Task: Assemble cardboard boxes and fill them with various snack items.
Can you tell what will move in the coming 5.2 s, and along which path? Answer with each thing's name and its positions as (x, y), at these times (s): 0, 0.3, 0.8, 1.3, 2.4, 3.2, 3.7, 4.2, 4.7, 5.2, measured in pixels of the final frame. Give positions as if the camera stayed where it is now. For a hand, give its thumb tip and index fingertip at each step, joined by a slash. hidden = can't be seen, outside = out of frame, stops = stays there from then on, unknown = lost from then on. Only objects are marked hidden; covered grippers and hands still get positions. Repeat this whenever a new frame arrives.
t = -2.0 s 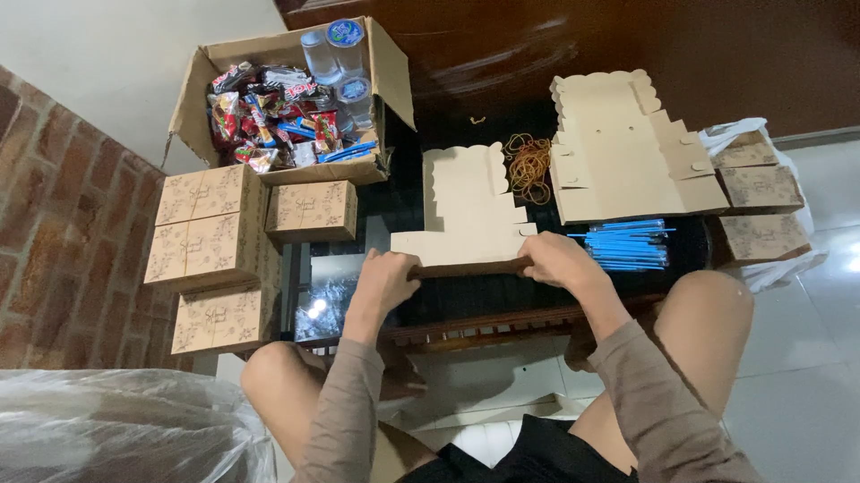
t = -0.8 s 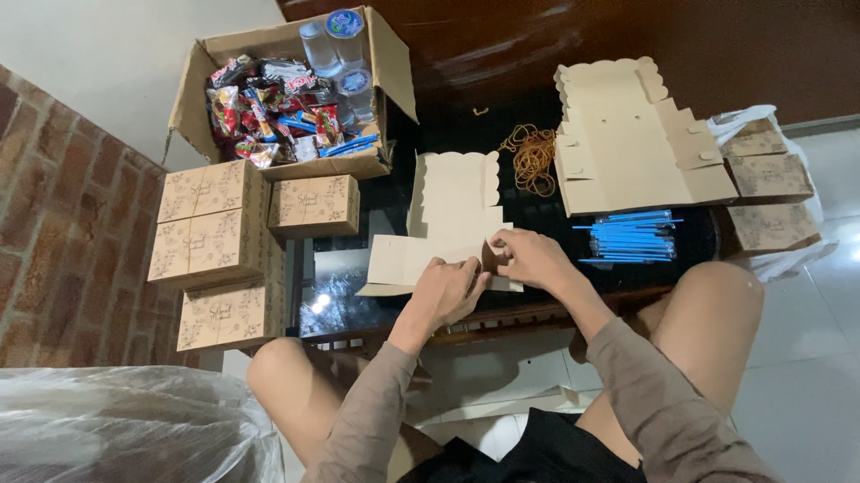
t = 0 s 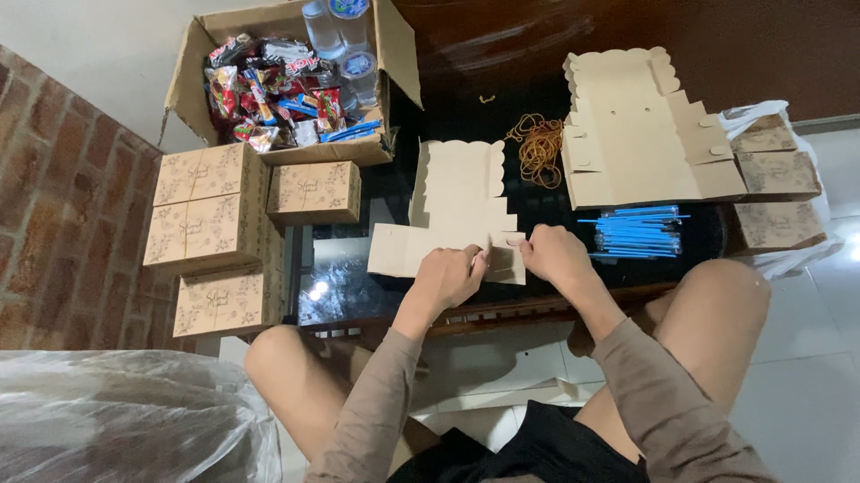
right hand: (522, 247)/(533, 256) (519, 247)/(527, 269) (508, 243)/(513, 251) (486, 245)/(484, 251) (496, 255)/(493, 270) (481, 264)/(492, 274) stops

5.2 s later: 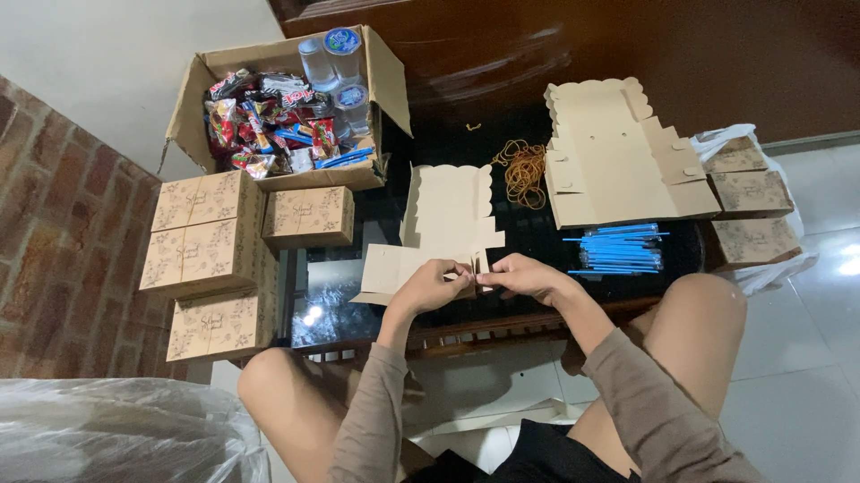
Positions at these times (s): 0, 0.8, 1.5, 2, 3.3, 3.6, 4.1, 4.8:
brown scalloped cardboard snack box: (443, 236) (445, 234) (445, 234) (446, 236) (476, 220) stops
left hand: (470, 277)/(471, 281) (474, 274)/(472, 280) (473, 280)/(469, 281) (468, 295)/(468, 293) (442, 295)/(453, 290) (444, 298)/(446, 292) (426, 285)/(439, 261) (456, 287)/(450, 263)
right hand: (473, 280)/(474, 289) (470, 274)/(485, 283) (472, 276)/(489, 253) (477, 278)/(474, 235) (539, 272)/(539, 266) (455, 303)/(459, 272) (451, 282)/(460, 282) (457, 275)/(475, 294)

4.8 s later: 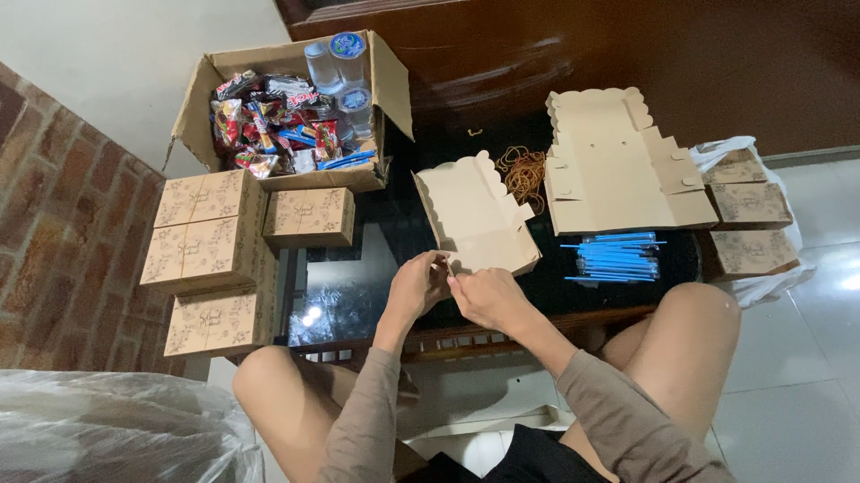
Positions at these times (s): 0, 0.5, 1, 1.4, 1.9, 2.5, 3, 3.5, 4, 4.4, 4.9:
left hand: (451, 290)/(447, 266) (451, 261)/(450, 262) (418, 256)/(405, 240) (434, 258)/(440, 253) (449, 267)/(452, 269) (448, 269)/(451, 276) (450, 273)/(455, 280) (450, 273)/(453, 280) (435, 272)/(438, 278) (450, 276)/(455, 281) (460, 274)/(457, 281)
right hand: (452, 278)/(470, 297) (456, 268)/(473, 301) (458, 265)/(473, 302) (453, 272)/(466, 285) (457, 274)/(460, 274) (455, 274)/(456, 280) (457, 275)/(454, 282) (456, 278)/(454, 284) (459, 275)/(456, 279) stops

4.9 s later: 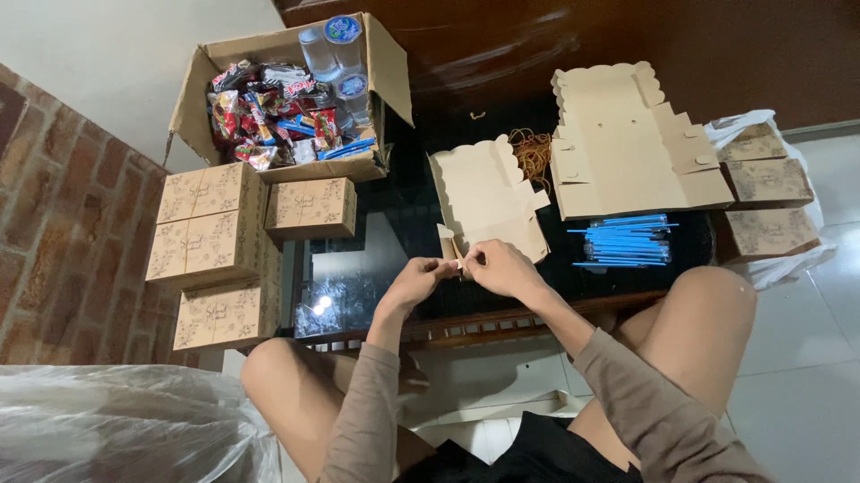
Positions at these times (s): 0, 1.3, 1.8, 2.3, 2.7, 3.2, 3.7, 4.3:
left hand: (464, 263)/(461, 271) (461, 262)/(456, 270) (453, 262)/(454, 265) (459, 255)/(456, 267) (457, 259)/(455, 269) (454, 260)/(455, 271) (460, 260)/(458, 271) (472, 285)/(467, 271)
right hand: (466, 262)/(462, 264) (470, 262)/(461, 256) (473, 263)/(462, 256) (475, 259)/(461, 254) (466, 263)/(461, 259) (465, 264)/(459, 260) (472, 259)/(470, 270) (485, 279)/(499, 288)

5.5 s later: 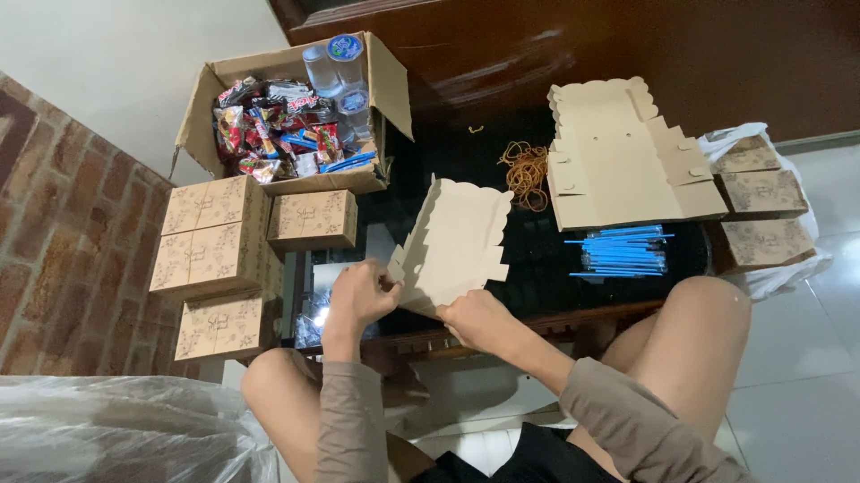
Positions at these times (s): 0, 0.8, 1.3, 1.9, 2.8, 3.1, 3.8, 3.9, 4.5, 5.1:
brown scalloped cardboard snack box: (451, 250) (451, 246) (444, 244) (441, 245) (445, 245) (472, 251) stops
left hand: (400, 286)/(383, 301) (446, 276)/(446, 277) (446, 287)/(452, 277) (454, 286)/(453, 274) (442, 255)/(443, 252) (390, 253)/(399, 251) (433, 268)/(437, 263) (430, 264)/(434, 259) (445, 258)/(430, 237) (444, 255)/(446, 252)
right hand: (451, 321)/(450, 316) (516, 269)/(514, 276) (497, 274)/(468, 265) (503, 269)/(475, 265) (472, 261)/(478, 246) (503, 259)/(504, 239) (510, 258)/(509, 237) (507, 259)/(508, 237) (505, 221)/(508, 227) (501, 236)/(498, 257)

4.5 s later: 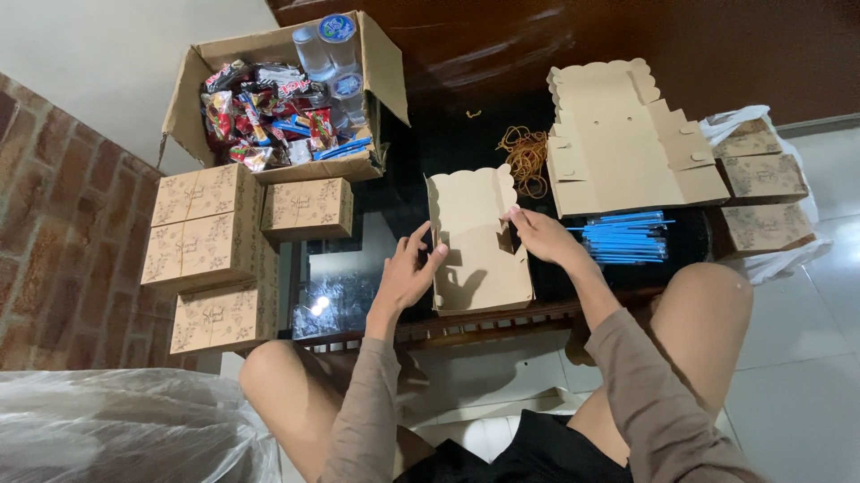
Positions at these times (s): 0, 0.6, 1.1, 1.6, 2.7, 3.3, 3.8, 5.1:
left hand: (446, 247)/(430, 225) (445, 243)/(446, 240) (444, 244)/(444, 240) (430, 239)/(419, 221) (416, 231)/(423, 223) (427, 257)/(416, 224) (422, 263)/(409, 234) (457, 251)/(451, 245)
right hand: (506, 209)/(509, 214) (503, 224)/(500, 245) (499, 215)/(507, 225) (519, 207)/(538, 208) (518, 208)/(531, 205) (505, 248)/(521, 196) (507, 249)/(519, 204) (493, 248)/(511, 215)

